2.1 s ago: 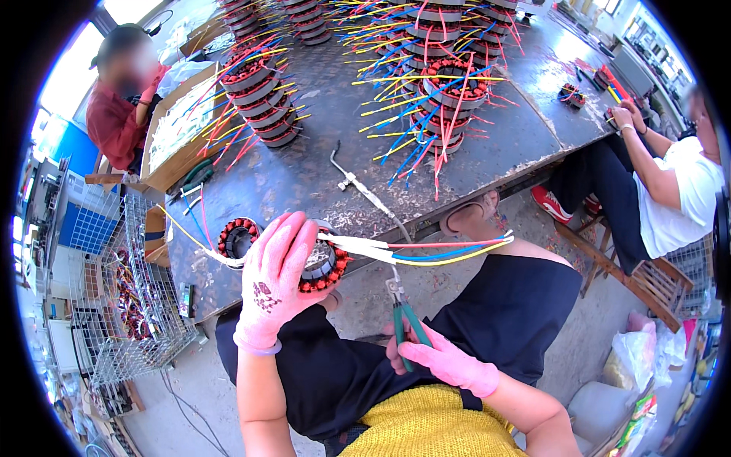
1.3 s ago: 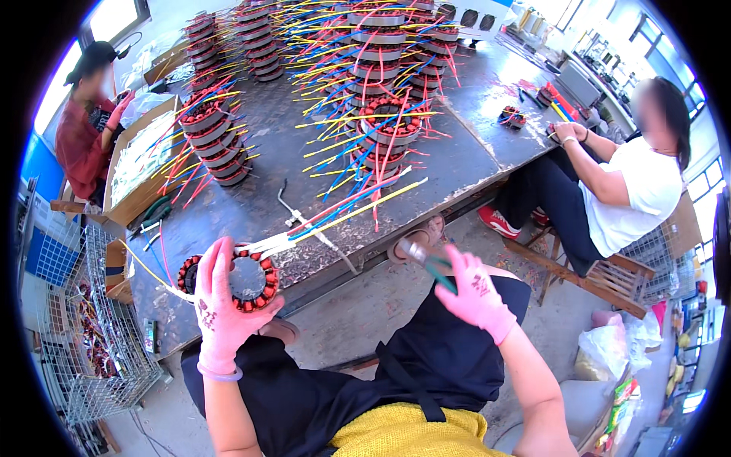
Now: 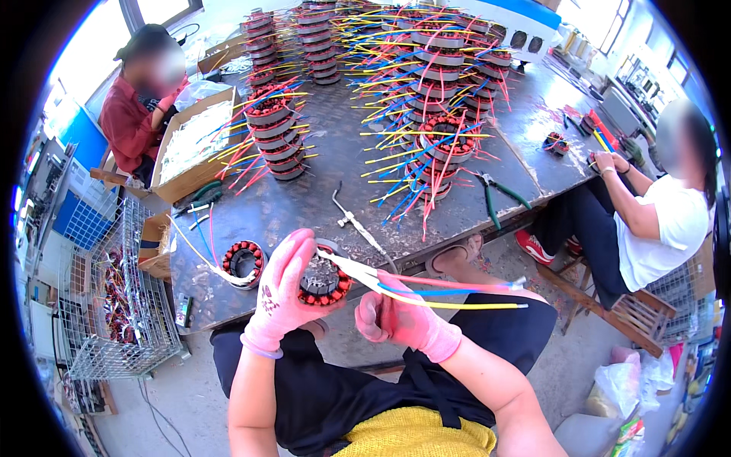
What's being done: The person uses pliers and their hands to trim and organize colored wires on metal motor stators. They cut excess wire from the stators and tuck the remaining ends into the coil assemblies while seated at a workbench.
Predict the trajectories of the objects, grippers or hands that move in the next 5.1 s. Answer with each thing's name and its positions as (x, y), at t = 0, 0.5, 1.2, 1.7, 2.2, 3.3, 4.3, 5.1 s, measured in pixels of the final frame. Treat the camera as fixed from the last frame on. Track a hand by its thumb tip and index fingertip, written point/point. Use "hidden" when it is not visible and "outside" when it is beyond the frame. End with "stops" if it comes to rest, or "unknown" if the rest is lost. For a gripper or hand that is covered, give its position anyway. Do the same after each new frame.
motor stator with colored wires: (319, 278) (330, 287) (324, 281) (328, 281) (325, 252) (330, 261) stops
left hand: (336, 298)/(311, 239) (343, 323)/(323, 242) (344, 313)/(318, 242) (346, 317)/(330, 240) (315, 289)/(340, 228) (334, 284)/(337, 229) (317, 255)/(320, 241) (332, 258)/(334, 245)
right hand: (382, 270)/(372, 313) (375, 302)/(393, 293) (370, 294)/(371, 322) (396, 303)/(403, 293) (370, 324)/(363, 311) (350, 268)/(337, 255) (355, 257)/(341, 238) (350, 255)/(351, 249)

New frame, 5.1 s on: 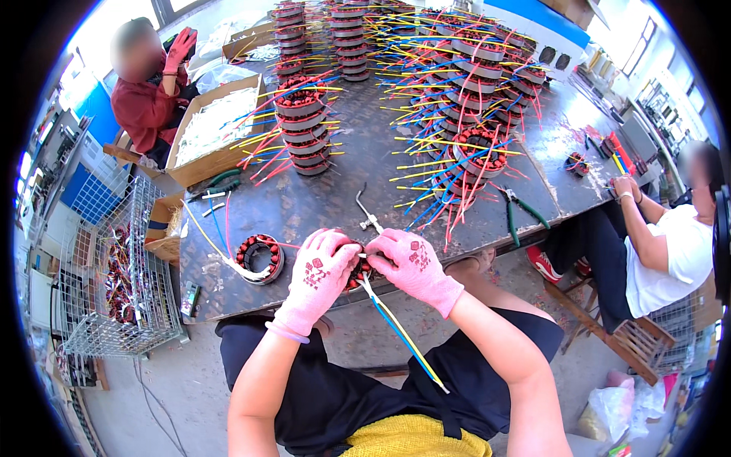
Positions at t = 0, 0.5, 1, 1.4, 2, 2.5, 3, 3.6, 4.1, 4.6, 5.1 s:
left hand: (353, 259)/(356, 247) (350, 267)/(360, 250) (351, 265)/(351, 252) (351, 265)/(350, 254) (347, 264)/(343, 252) (345, 263)/(346, 250) (338, 257)/(350, 235) (338, 263)/(357, 241) (339, 261)/(354, 245) (343, 270)/(356, 252) (353, 268)/(365, 247)
right hand: (372, 259)/(373, 252) (385, 253)/(388, 255) (381, 257)/(397, 256) (391, 246)/(405, 252) (396, 246)/(406, 243) (382, 251)/(382, 246) (367, 269)/(362, 261) (364, 254)/(356, 250) (371, 266)/(371, 251) (374, 270)/(376, 254) (382, 263)/(379, 253)

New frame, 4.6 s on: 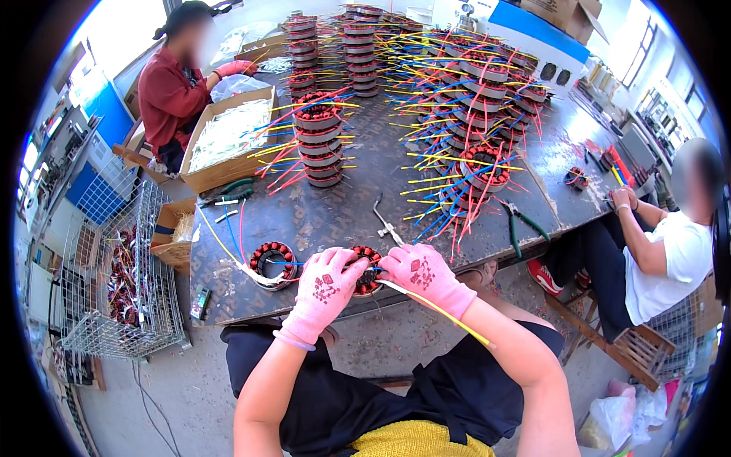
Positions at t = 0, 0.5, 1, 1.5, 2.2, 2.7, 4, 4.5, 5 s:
left hand: (351, 279)/(364, 261) (360, 277)/(372, 257) (359, 280)/(371, 260) (352, 284)/(364, 264) (338, 302)/(349, 249) (317, 287)/(328, 254) (367, 298)/(359, 242) (345, 276)/(357, 261) (349, 282)/(359, 268)
right hand: (380, 279)/(382, 264) (388, 272)/(384, 263) (396, 272)/(398, 263) (393, 273)/(404, 276) (383, 273)/(385, 278) (376, 292)/(373, 265) (380, 264)/(378, 258) (380, 271)/(368, 260) (388, 278)/(389, 267)

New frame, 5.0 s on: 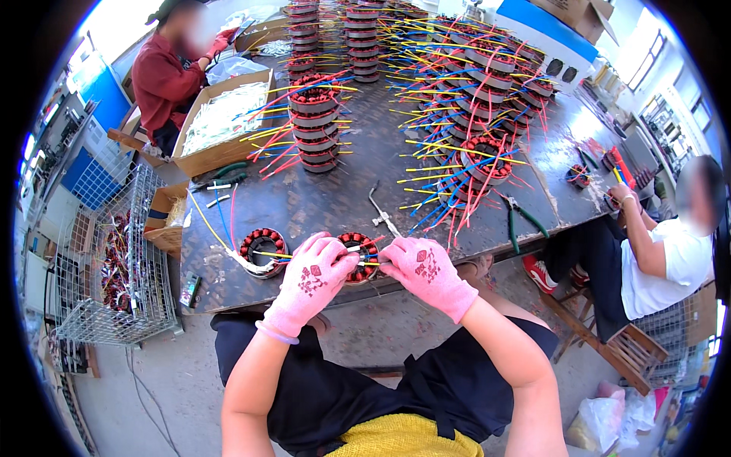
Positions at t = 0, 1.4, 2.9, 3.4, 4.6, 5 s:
motor stator with colored wires: (355, 258) (357, 259) (347, 263) (357, 268) (386, 311) (396, 302)
left hand: (344, 272)/(355, 257) (362, 294)/(362, 233) (358, 294)/(358, 232) (364, 299)/(361, 250) (390, 330)/(398, 286) (422, 325)/(401, 280)
right hand: (385, 268)/(386, 257) (387, 261)/(391, 273) (428, 270)/(419, 278) (444, 304)/(426, 307) stops

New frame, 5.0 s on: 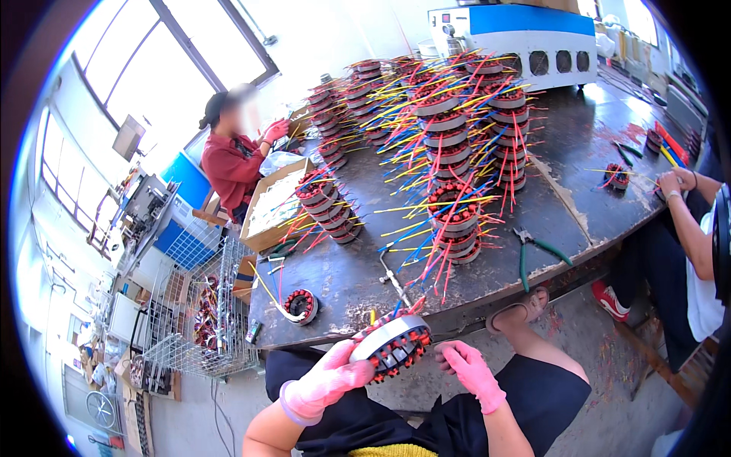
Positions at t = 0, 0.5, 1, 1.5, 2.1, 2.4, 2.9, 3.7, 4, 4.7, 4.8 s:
green-handled cutting pliers: (530, 246) (530, 246) (530, 246) (530, 246) (530, 246) (530, 246) (530, 246) (530, 246) (534, 245) (404, 366) (383, 359)
motor stator with colored wires: (389, 347) (388, 336) (361, 318) (359, 316) (427, 194) (446, 190) stops
motor stator with colored wires: (300, 306) (300, 306) (300, 306) (300, 306) (300, 306) (300, 306) (300, 306) (300, 306) (303, 309) (341, 310) (342, 309)
left hand: (357, 360)/(375, 328) (385, 373)/(386, 310) (390, 353)/(360, 277) (390, 347)/(361, 275) (444, 229)/(426, 164) (461, 214)/(443, 159) (464, 218)/(447, 163) (286, 299)/(281, 287) (307, 306)/(305, 291) (344, 310)/(340, 284) (346, 314)/(343, 282)
right hand: (445, 350)/(435, 350) (444, 353)/(435, 351) (444, 353)/(435, 350) (445, 352)/(435, 351) (441, 352)/(433, 352) (439, 353)/(434, 354) (435, 355)/(430, 355) (530, 274)/(554, 243) (530, 270)/(562, 237) (416, 381)/(403, 380) (390, 380)/(379, 381)

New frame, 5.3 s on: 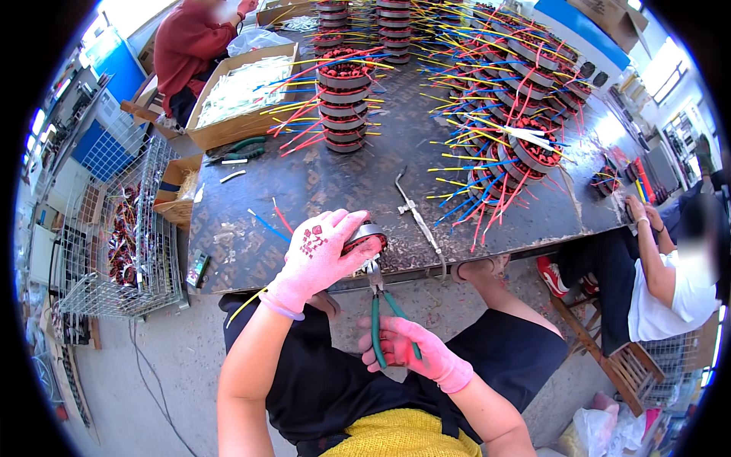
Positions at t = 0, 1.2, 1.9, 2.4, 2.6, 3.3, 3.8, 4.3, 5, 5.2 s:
green-handled cutting pliers: (380, 299) (380, 306) (376, 304) (365, 311) (364, 311) (393, 317) (405, 248) (192, 184) (221, 164) (223, 171)
motor stator with colored wires: (361, 242) (363, 245) (363, 253) (356, 251) (356, 253) (343, 248) (332, 247) stops
left hand: (372, 246)/(366, 216) (368, 252)/(365, 222) (365, 267)/(366, 230) (350, 260)/(356, 225) (350, 262)/(357, 227) (342, 229)/(343, 222) (362, 298)/(354, 282) (179, 209)/(181, 215) (213, 185)/(199, 179) (210, 244)/(197, 230)
right hand: (393, 320)/(359, 324) (408, 310)/(360, 330) (405, 304)/(353, 323) (397, 308)/(336, 328) (397, 308)/(335, 327) (415, 330)/(368, 334) (377, 322)/(360, 263) (353, 348)/(329, 307) (382, 336)/(364, 318) (408, 309)/(390, 298)

